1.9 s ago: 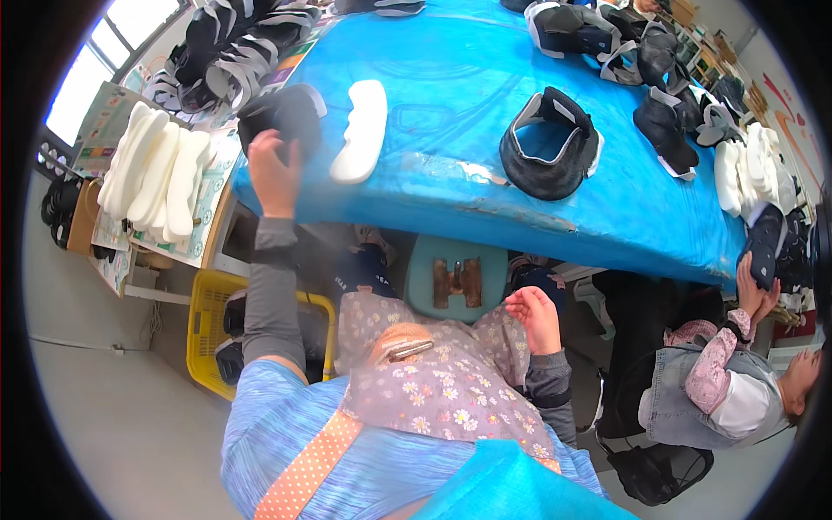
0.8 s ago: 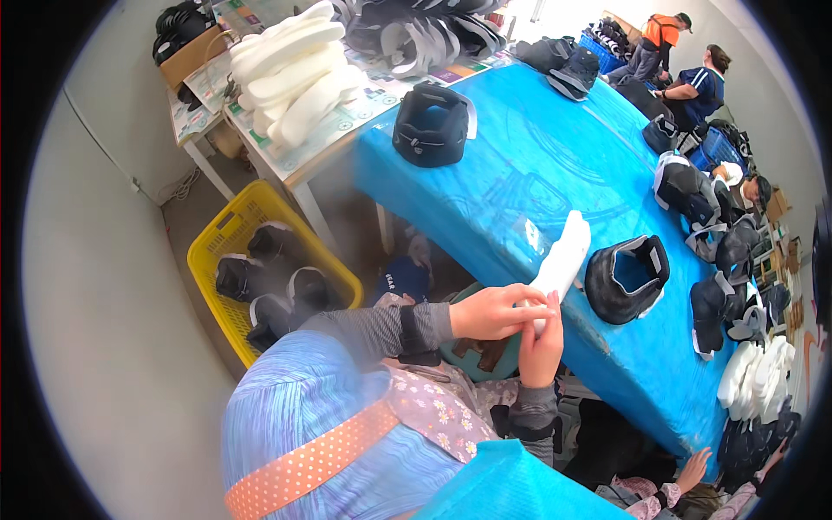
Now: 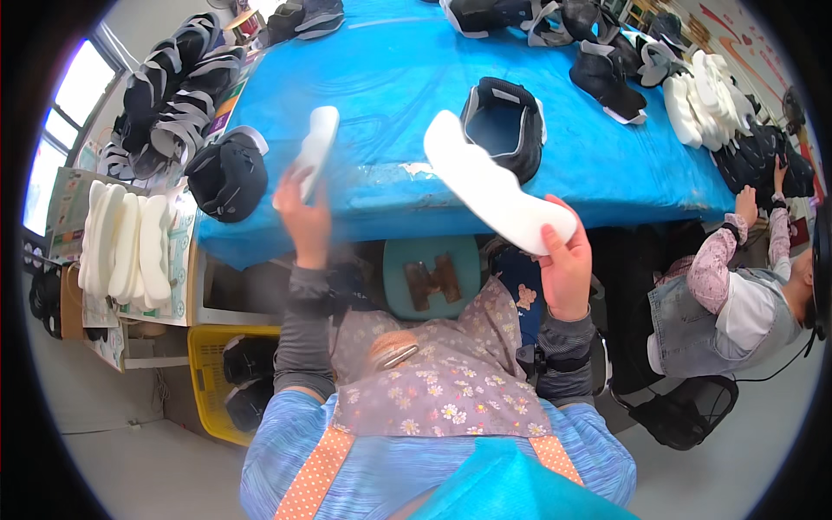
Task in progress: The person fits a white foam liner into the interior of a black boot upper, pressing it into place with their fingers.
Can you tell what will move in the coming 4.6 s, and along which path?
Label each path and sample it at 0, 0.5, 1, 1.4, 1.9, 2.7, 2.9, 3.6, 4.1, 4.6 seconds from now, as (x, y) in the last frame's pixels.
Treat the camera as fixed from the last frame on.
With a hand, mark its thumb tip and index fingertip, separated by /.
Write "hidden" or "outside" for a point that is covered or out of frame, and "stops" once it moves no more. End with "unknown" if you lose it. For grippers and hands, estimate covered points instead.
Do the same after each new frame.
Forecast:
white foam liner: (494, 192) (435, 290) (444, 277) (449, 274) (483, 246) (460, 268) (449, 224) (433, 136) (417, 190) (414, 196)
black boot upper: (504, 127) (504, 127) (504, 127) (504, 127) (502, 134) (430, 181) (414, 179) (432, 203) (432, 191) (430, 191)
left hand: (323, 183)/(311, 167) (426, 222)/(453, 193) (436, 234)/(467, 210) (446, 236)/(464, 223) (490, 147)/(453, 123) (351, 155)/(357, 144) (344, 169)/(345, 153) (393, 212)/(362, 172) (397, 215)/(357, 173) (396, 219)/(358, 175)
right hand: (546, 226)/(548, 198) (478, 259)/(491, 215) (471, 259)/(488, 213) (470, 269)/(475, 221) (505, 259)/(515, 230) (492, 274)/(499, 235) (481, 237)/(488, 196) (449, 161)/(470, 121) (439, 206)/(439, 174) (433, 211)/(434, 179)

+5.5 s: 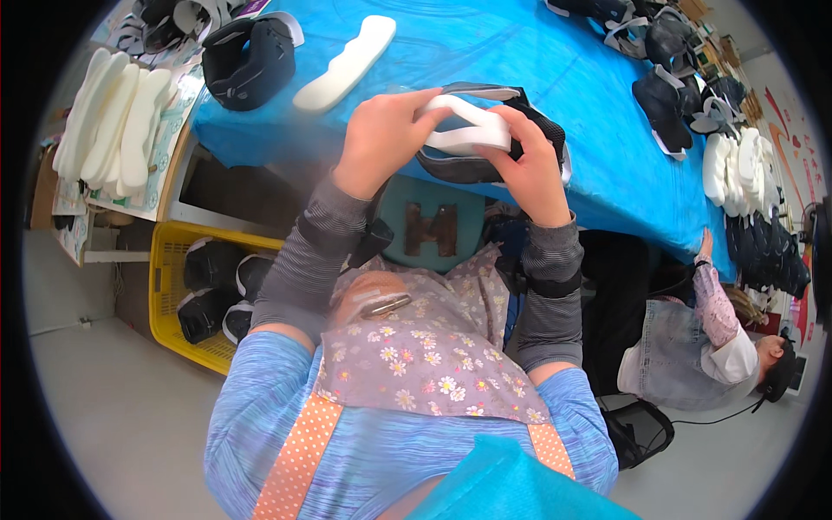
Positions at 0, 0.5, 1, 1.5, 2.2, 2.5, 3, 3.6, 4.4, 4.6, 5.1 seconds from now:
white foam liner: (465, 127) (474, 121) (473, 113) (479, 113) (466, 114) (466, 116) (461, 99) (466, 90) stops
black boot upper: (494, 138) (508, 139) (516, 143) (519, 148) (506, 144) stops
left hand: (450, 113)/(440, 92) (460, 107)/(469, 76) (464, 97)/(492, 66) (488, 94)/(504, 80) (497, 96)/(498, 73) (482, 91)/(496, 61) (423, 134)/(440, 117) (461, 162)/(499, 111) (478, 157)/(502, 125) (489, 154)/(510, 126) (490, 146)/(498, 127)
right hand: (483, 146)/(492, 112) (486, 139)/(504, 116) (486, 130)/(503, 109) (490, 126)/(502, 104) (485, 125)/(486, 113) (493, 125)/(490, 116) (485, 118)/(485, 99) (484, 129)/(485, 111) (489, 135)/(477, 121) (491, 134)/(490, 130) (492, 134)/(485, 127)

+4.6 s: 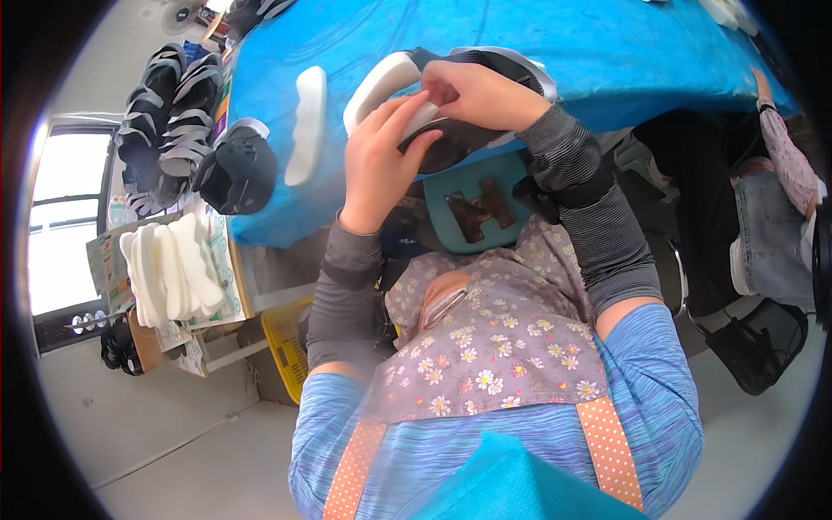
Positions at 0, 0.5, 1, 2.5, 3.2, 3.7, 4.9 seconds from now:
white foam liner: (382, 88) (380, 88) (381, 85) (371, 98) (352, 145) (350, 165) hidden
black boot upper: (458, 110) (459, 110) (460, 109) (462, 100) (453, 111) (444, 127) (432, 145)
left hand: (435, 132)/(430, 97) (432, 125)/(423, 104) (436, 129)/(422, 111) (452, 159)/(442, 115) (427, 202)/(415, 167) (405, 195)/(398, 186) (286, 164)/(312, 145)
right hand: (434, 109)/(434, 106) (440, 107)/(432, 105) (433, 111)/(427, 106) (529, 78)/(531, 62) (536, 71)/(509, 67) (527, 85)/(501, 88) (574, 133)/(546, 115)

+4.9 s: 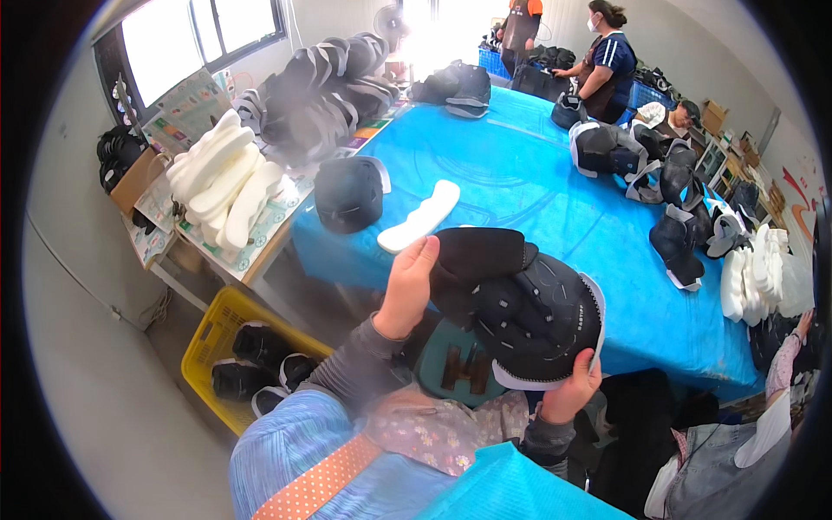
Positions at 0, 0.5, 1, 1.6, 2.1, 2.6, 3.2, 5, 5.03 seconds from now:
white foam liner: hidden (482, 292) (496, 367) (526, 334) (540, 359) (540, 317) (515, 352) (472, 317) (472, 316)
black boot upper: (517, 307) (524, 338) (537, 333) (547, 325) (547, 398) (564, 367) (530, 388) (499, 326) (499, 325)
left hand: (433, 239)/(453, 245) (376, 212)/(398, 216) (455, 265)/(474, 292) (466, 262)/(468, 280) (495, 325)/(505, 323) (472, 312)/(461, 335) (463, 368)/(452, 373) (458, 353)/(470, 343) (458, 353)/(471, 341)
right hand: (589, 349)/(579, 332) (637, 400)/(634, 379) (639, 419)/(647, 392) (654, 377)/(650, 361) (644, 375)/(635, 356) (614, 366)/(606, 352) (536, 402)/(534, 381) (472, 365)/(479, 339) (472, 365)/(478, 340)

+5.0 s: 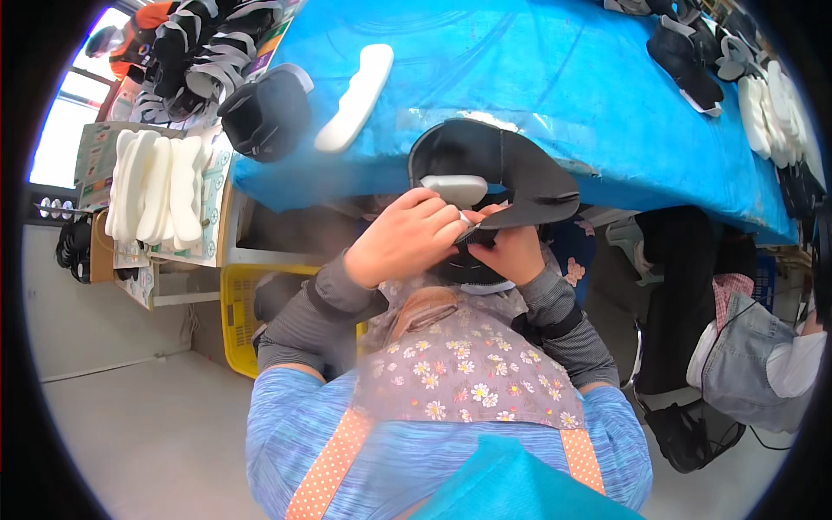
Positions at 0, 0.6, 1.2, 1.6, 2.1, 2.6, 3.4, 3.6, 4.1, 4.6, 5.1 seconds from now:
black boot upper: (491, 191) (474, 203) (464, 213) stops
left hand: (451, 243)/(459, 226) (456, 222)/(464, 208) (472, 204)/(457, 204) (460, 202)/(453, 194) (472, 209)/(442, 217) (462, 204)/(455, 202) (462, 206)/(456, 203) (463, 207)/(458, 211) (458, 206)/(456, 203) (461, 208)/(460, 207) (463, 204)/(455, 202)
right hand: (476, 245)/(473, 215) (481, 230)/(482, 221) (476, 208)/(486, 209) (467, 207)/(477, 211) (469, 210)/(479, 219) (470, 208)/(482, 213) (470, 211)/(480, 214) (468, 208)/(479, 216) (465, 211)/(475, 217) (466, 210)/(476, 216) (472, 208)/(479, 212)

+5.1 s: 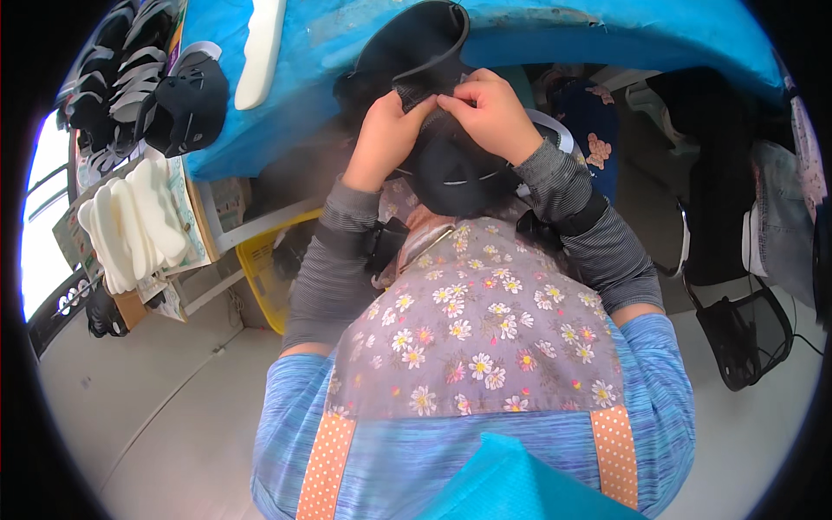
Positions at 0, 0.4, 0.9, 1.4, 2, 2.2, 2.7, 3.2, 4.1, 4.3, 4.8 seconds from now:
black boot upper: (439, 107) (437, 102) (437, 113) (437, 109) (433, 106) (431, 108) (423, 109) (432, 111) stops
left hand: (430, 99)/(424, 99) (432, 101)/(424, 95) (437, 106)/(429, 110) (436, 101)/(425, 106) (427, 109)/(422, 102) (424, 110)/(426, 103) (415, 112)/(417, 100) (433, 113)/(439, 108) (434, 106)/(429, 101) (427, 109)/(420, 100) (433, 108)/(434, 105)
right hand: (441, 102)/(455, 104) (440, 105)/(454, 108) (440, 107)/(456, 110) (441, 106)/(453, 107) (434, 116)/(452, 119) (429, 115)/(447, 121) (420, 118)/(438, 120) (433, 114)/(450, 120) (441, 108)/(452, 111) stops

